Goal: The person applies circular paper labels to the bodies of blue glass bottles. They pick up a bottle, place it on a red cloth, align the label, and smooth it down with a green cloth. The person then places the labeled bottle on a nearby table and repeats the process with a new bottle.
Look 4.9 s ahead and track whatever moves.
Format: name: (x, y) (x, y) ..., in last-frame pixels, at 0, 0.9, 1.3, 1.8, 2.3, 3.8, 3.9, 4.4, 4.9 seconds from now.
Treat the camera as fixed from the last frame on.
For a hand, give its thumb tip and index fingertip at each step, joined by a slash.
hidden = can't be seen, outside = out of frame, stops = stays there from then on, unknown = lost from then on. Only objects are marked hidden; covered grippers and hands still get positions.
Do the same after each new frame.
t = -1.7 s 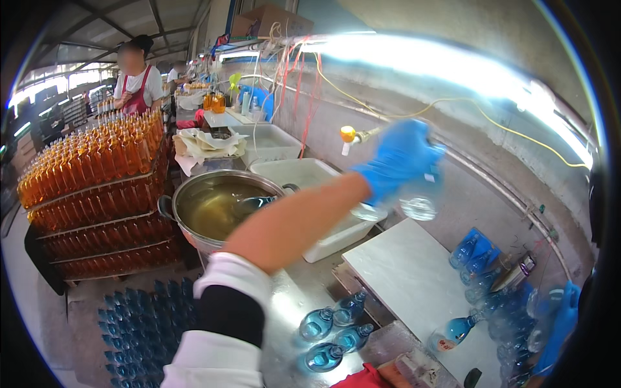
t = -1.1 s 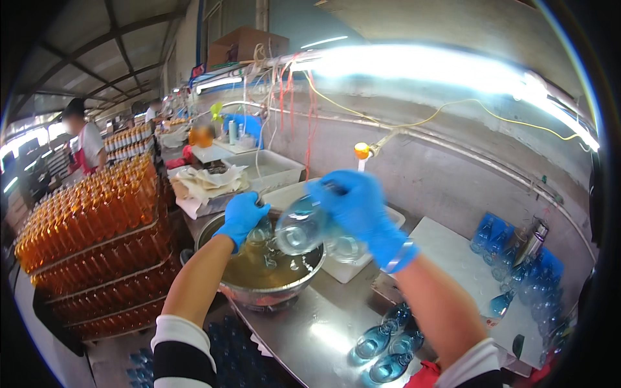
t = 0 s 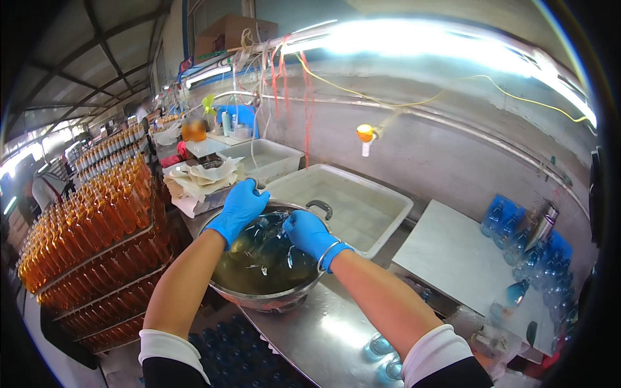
blue glass bottle: (516, 248) (512, 245) (515, 236) (301, 233) (271, 252) hidden hidden hidden hidden
blue glass bottle: (390, 371) (390, 371) (390, 371) (390, 371) (390, 371) (448, 366) (451, 363) (458, 368) (464, 370)
flat green scraper: (532, 333) (532, 333) (530, 332) (538, 359) hidden hidden hidden hidden hidden
left hand: (266, 195)/(259, 190) (526, 233)/(523, 227) (523, 217)/(517, 214) (318, 208)/(300, 205) (267, 248)/(258, 240) (450, 372)/(448, 346) (456, 365)/(450, 347) (462, 365)/(457, 345) outside/(462, 356)
right hand: (283, 223)/(289, 225) (517, 378)/(519, 372) (519, 340)/(531, 327) (544, 356)/(544, 349) unknown

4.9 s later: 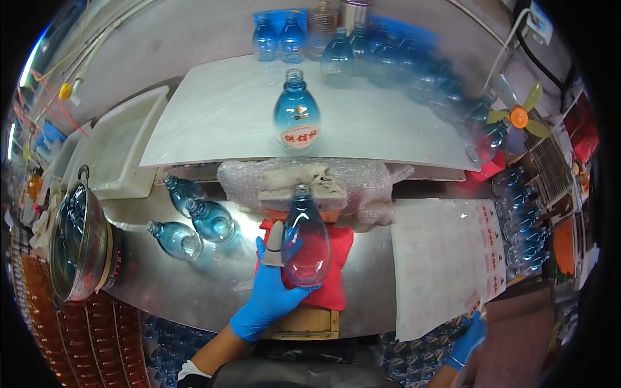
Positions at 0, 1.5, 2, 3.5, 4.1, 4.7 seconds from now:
flat green scraper: hidden (349, 271) hidden (343, 307) (344, 307) (338, 308)
round label with red characters: hidden (315, 258) (314, 260) (312, 246) stops
left hand: (320, 286)/(280, 226) (317, 282)/(292, 225) (309, 232)/(312, 218) (302, 278)/(289, 223) stops
right hand: (479, 313)/(475, 313) (323, 232)/(331, 217) (317, 275)/(340, 273) (329, 269)/(340, 260) (323, 270)/(338, 261) (317, 277)/(337, 260)

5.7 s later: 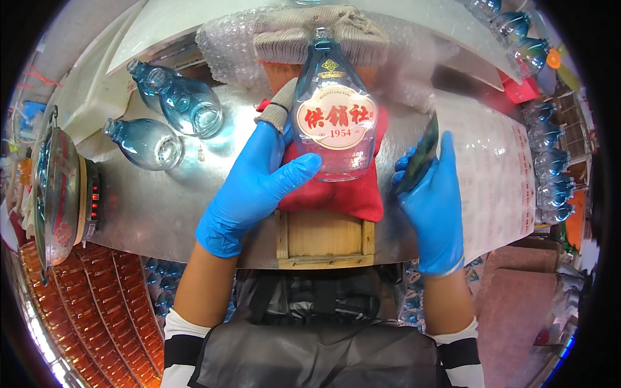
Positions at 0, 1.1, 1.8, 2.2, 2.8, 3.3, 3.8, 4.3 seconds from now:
flat green scraper: (420, 155) (355, 203) (400, 166) (359, 257) (339, 234) (360, 55) (373, 59) (393, 163)
round label with red characters: (337, 116) (355, 118) (338, 127) (339, 134) (343, 137) (342, 139) (342, 136) (338, 124)
left hand: (325, 163)/(301, 86) (341, 176)/(292, 85) (316, 161)/(291, 88) (301, 80)/(322, 82) (343, 67)/(344, 87) (288, 72)/(330, 80) (299, 141)/(297, 97) (325, 176)/(289, 99)
right hand: (442, 138)/(422, 141) (358, 226)/(335, 213) (409, 182)/(398, 179) (389, 251)/(382, 241) (369, 233)/(350, 223) (361, 66)/(355, 34) (390, 69)/(379, 48) (407, 181)/(404, 181)

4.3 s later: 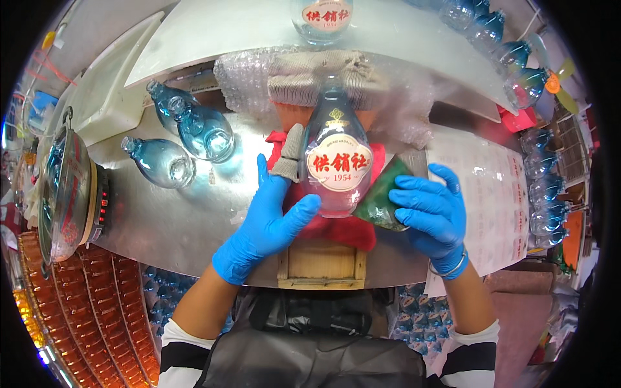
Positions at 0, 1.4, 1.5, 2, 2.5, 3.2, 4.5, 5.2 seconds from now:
flat green scraper: (386, 199) (397, 219) (398, 219) (391, 218) (395, 219) (407, 176) (382, 212) (394, 194)
round label with red characters: (340, 162) (341, 180) (340, 179) (341, 180) (342, 178) (325, 167) (343, 169) (339, 171)
left hand: (324, 209)/(297, 135) (315, 171)/(321, 133) (312, 167)/(319, 133) (313, 160)/(323, 137) (312, 168)/(316, 131) (366, 226)/(342, 148) (345, 219)/(322, 130) (347, 217)/(309, 130)
right hand: (399, 215)/(395, 216) (355, 176)/(374, 165) (358, 173)/(372, 166) (354, 168)/(373, 166) (360, 172)/(372, 166) (423, 145)/(399, 152) (389, 196)/(393, 193) (397, 175)/(403, 180)

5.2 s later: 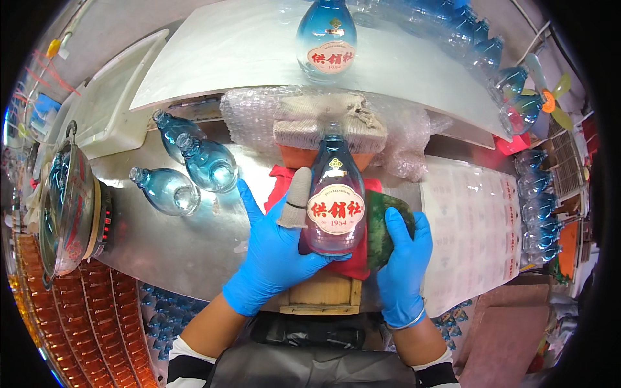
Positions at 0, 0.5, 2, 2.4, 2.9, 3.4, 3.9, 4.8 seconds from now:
flat green scraper: (386, 228) (346, 171) (397, 255) (338, 276) (385, 231) (394, 246) (336, 279) (411, 202)
round label with red characters: (336, 209) (343, 208) (339, 204) (341, 203) (330, 204) (337, 202) (352, 204) (328, 211)
left hand: (342, 249)/(309, 171) (340, 244)/(282, 173) (324, 249)/(308, 208) (340, 248)/(304, 183) (324, 245)/(298, 181) (314, 226)/(294, 181) (334, 250)/(311, 195) (331, 252)/(314, 182)
right hand: (389, 210)/(395, 215) (367, 188)/(362, 172) (392, 257)/(398, 249) (343, 283)/(327, 284) (394, 241)/(388, 229) (392, 252)/(393, 240) (347, 292)/(329, 290) (422, 189)/(408, 188)

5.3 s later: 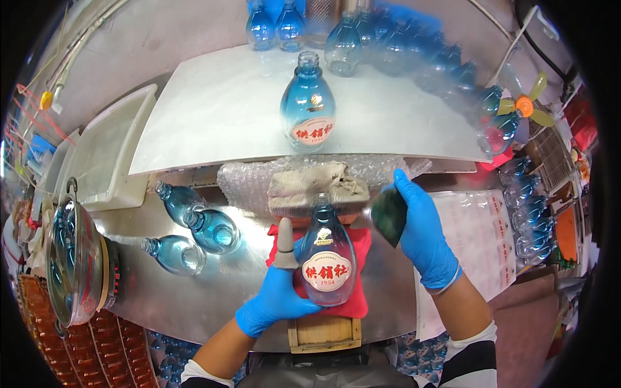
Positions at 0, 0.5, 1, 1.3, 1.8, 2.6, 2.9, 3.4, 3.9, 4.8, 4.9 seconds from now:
blue glass bottle: (326, 257) (454, 369) outside outside outside hidden hidden hidden hidden hidden hidden
blue glass bottle: (214, 231) (214, 231) (214, 231) (214, 231) (214, 231) (214, 231) (209, 225) (307, 248) (308, 256) (320, 254) (321, 253)
flat green scraper: (388, 215) (466, 387) outside outside outside hidden hidden (492, 262) (492, 222) hidden hidden
round label with red characters: (326, 272) outside outside outside outside hidden hidden hidden hidden hidden hidden
left hand: (338, 300)/(295, 220) (357, 337)/(391, 287) (432, 326)/(474, 292) (454, 324)/(494, 314) (432, 339)/(467, 324) (234, 237)/(195, 228) (232, 217)/(202, 210) (317, 245)/(289, 206) (328, 281)/(281, 227) (331, 298)/(295, 238) (332, 297)/(296, 238)
right hand: (389, 181)/(381, 188) (457, 371)/(468, 338) outside outside outside (486, 357)/(486, 353) (514, 307)/(508, 305) (499, 231)/(499, 234) (492, 203)/(503, 212) (509, 198)/(510, 197) (506, 199)/(506, 197)

